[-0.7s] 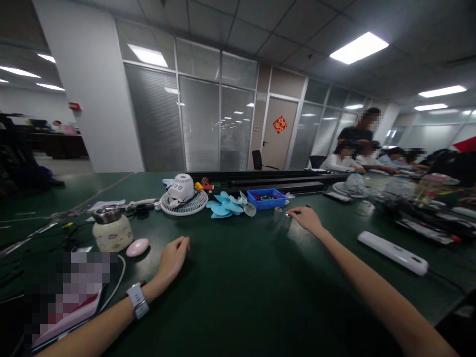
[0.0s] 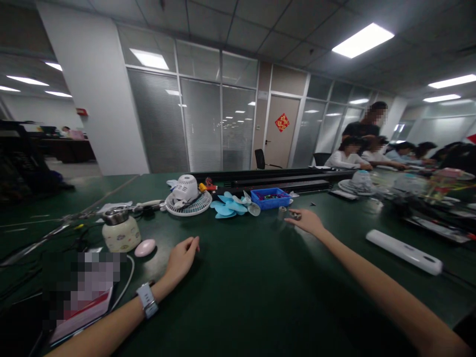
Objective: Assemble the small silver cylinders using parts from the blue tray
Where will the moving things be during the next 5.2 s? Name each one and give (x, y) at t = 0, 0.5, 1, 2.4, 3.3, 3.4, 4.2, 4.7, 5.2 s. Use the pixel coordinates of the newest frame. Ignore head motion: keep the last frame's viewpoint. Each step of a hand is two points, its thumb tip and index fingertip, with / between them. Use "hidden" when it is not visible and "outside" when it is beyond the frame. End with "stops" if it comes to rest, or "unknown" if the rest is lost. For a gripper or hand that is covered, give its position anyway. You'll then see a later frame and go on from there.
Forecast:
small silver cylinder: (282, 212) (282, 212) (267, 212) (218, 248) (268, 203) (275, 205) (282, 212) stops
tiny dark metal part: hidden hidden hidden hidden hidden hidden hidden (212, 255) (227, 236)
left hand: (200, 238)/(198, 252) (200, 238)/(199, 253) (204, 238)/(208, 243) (213, 243)/(205, 226) (229, 310)/(234, 265) (229, 319)/(236, 269) (218, 284)/(217, 280) (217, 258)/(213, 252) (217, 254)/(212, 243)
right hand: (289, 217)/(290, 211) (280, 213)/(284, 205) (262, 215)/(260, 208) (218, 259)/(209, 237) (265, 209)/(264, 198) (273, 206)/(272, 198) (241, 234)/(237, 225) (217, 257)/(210, 257) (233, 232)/(231, 231)

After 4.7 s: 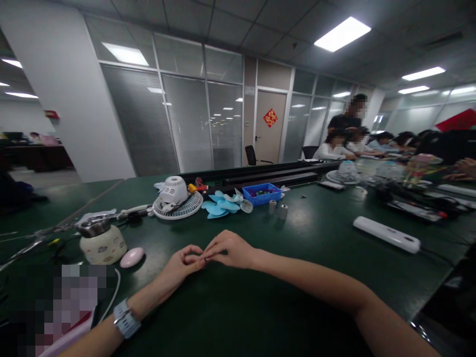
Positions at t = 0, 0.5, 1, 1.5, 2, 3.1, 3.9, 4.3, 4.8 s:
small silver cylinder: (283, 212) (283, 212) (283, 212) (283, 212) (287, 210) (203, 251) (290, 215) stops
tiny dark metal part: (203, 258) (218, 237) (272, 200) hidden hidden hidden hidden (203, 255) (199, 255)
left hand: (207, 261)/(203, 255) (206, 257)/(202, 246) (208, 255)/(202, 251) (209, 257)/(202, 253) (204, 254)/(193, 244) (197, 238)/(200, 234) (203, 255)/(202, 249) (192, 245)/(195, 244) (195, 246)/(194, 244)
right hand: (208, 260)/(200, 260) (223, 232)/(221, 231) (274, 199)/(274, 199) (272, 200)/(273, 200) (279, 214)/(283, 204) (205, 262)/(202, 238) (283, 214)/(286, 205) (272, 218)/(274, 204) (200, 255)/(203, 250)

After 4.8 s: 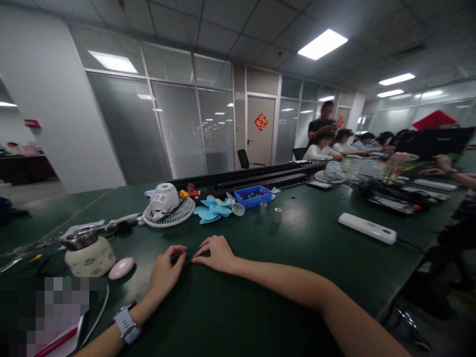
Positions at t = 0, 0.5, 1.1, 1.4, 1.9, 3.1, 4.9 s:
small silver cylinder: (263, 208) (263, 208) (263, 208) (263, 208) (263, 208) (203, 253) (262, 211)
tiny dark metal part: (191, 261) (277, 207) hidden hidden hidden hidden hidden
left hand: (187, 252)/(186, 251) (186, 254)/(185, 251) (187, 255)/(186, 251) (186, 256)/(186, 251) (186, 256)/(186, 251) (197, 250)/(199, 243) (182, 245)/(183, 243)
right hand: (192, 261)/(195, 256) (279, 205)/(278, 205) (276, 213)/(276, 209) (273, 214)/(273, 205) (260, 208)/(265, 206) (201, 263)/(205, 254) (201, 266)/(192, 258)

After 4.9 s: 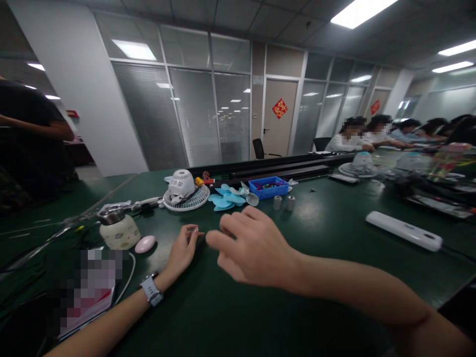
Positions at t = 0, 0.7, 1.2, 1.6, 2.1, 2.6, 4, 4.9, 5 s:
small silver cylinder: (290, 203) (290, 203) (290, 203) (290, 203) (295, 203) (219, 231) (211, 243) (288, 203) (287, 203)
tiny dark metal part: hidden (253, 198) (277, 194) hidden hidden hidden hidden hidden hidden
left hand: (197, 229)/(197, 228) (196, 229)/(193, 228) (198, 231)/(194, 229) (199, 232)/(195, 229) (199, 232)/(196, 229) (208, 239)/(211, 228) (205, 238)/(202, 234) (206, 243)/(204, 233) (207, 243)/(204, 234)
right hand: (216, 252)/(206, 243) (251, 199)/(251, 199) (278, 194)/(278, 195) (278, 197)/(279, 195) (287, 203)/(291, 198) (218, 238)/(216, 225) (212, 250)/(211, 239) (284, 203)/(287, 199) (283, 204)/(285, 199)

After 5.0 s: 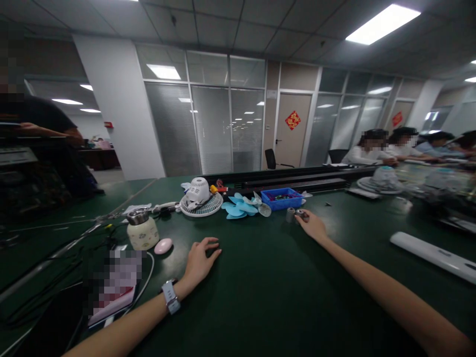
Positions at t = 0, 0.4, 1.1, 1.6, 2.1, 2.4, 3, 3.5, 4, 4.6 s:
small silver cylinder: (290, 214) (290, 214) (290, 214) (290, 214) (290, 214) (290, 214) (290, 214) (293, 212) (242, 237) (234, 247)
tiny dark metal part: hidden hidden (240, 237) (299, 210) (297, 209) hidden hidden hidden hidden hidden
left hand: (220, 250)/(218, 241) (216, 241)/(214, 239) (208, 234)/(206, 238) (211, 236)/(208, 239) (213, 237)/(210, 241) (213, 238)/(210, 241) (213, 238)/(211, 241) (213, 239)/(211, 241) (223, 244)/(222, 235) (229, 243)/(228, 241)
right hand: (297, 216)/(299, 211) (290, 215)/(295, 202) (241, 237)/(239, 236) (301, 209)/(299, 209) (299, 209)/(298, 209) (295, 215)/(297, 209) (292, 215)/(292, 206) (286, 212)/(292, 209) (237, 244)/(240, 234) (224, 260)/(225, 245)

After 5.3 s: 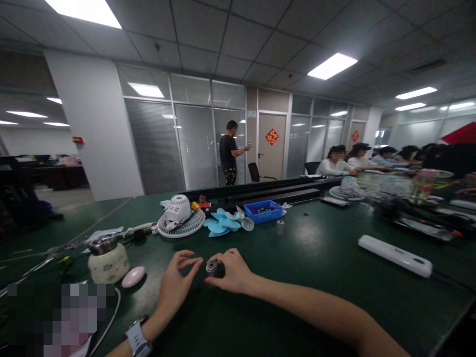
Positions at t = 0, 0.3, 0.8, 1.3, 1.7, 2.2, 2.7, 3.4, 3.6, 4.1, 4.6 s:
small silver cylinder: (280, 227) (280, 227) (280, 227) (280, 227) (280, 227) (280, 227) hidden hidden hidden (281, 228) (286, 239)
small silver cylinder: (214, 269) (242, 240) (266, 226) (266, 229) stops
tiny dark metal part: hidden hidden hidden hidden (204, 274) (200, 279) (263, 217) (264, 222) (264, 223) hidden hidden
left hand: (201, 261)/(192, 255) (206, 272)/(199, 263) (207, 273)/(199, 264) (207, 272)/(200, 265) (196, 261)/(191, 262) (196, 263)/(191, 263) stops
right hand: (205, 285)/(208, 267) (232, 250)/(237, 238) (259, 231)/(265, 224) (254, 234)/(258, 222) (208, 282)/(206, 268) (200, 286)/(201, 275) (263, 217)/(263, 217) (266, 221)/(266, 222) (265, 223)/(265, 222) (276, 228)/(278, 216) (277, 241)/(278, 231)

